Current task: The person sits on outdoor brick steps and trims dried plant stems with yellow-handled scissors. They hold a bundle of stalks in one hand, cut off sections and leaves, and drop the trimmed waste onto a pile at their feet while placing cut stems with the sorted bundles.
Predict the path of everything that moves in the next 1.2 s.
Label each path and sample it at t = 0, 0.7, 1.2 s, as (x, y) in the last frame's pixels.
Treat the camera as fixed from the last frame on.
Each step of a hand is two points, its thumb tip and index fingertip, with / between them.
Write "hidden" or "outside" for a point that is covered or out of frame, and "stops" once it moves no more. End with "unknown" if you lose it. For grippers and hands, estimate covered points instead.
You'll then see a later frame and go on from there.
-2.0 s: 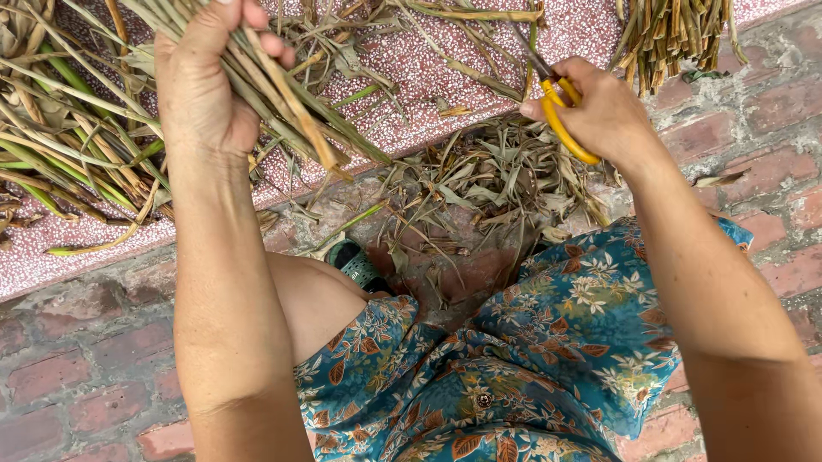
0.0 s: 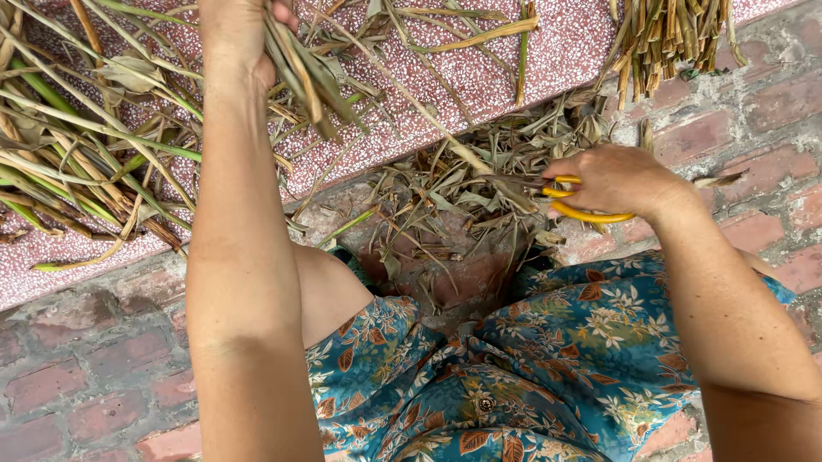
yellow-handled scissors: (555, 194) (561, 99) (507, 60)
right hand: (550, 217)/(548, 187) (554, 125)/(571, 94) (490, 77)/(513, 46)

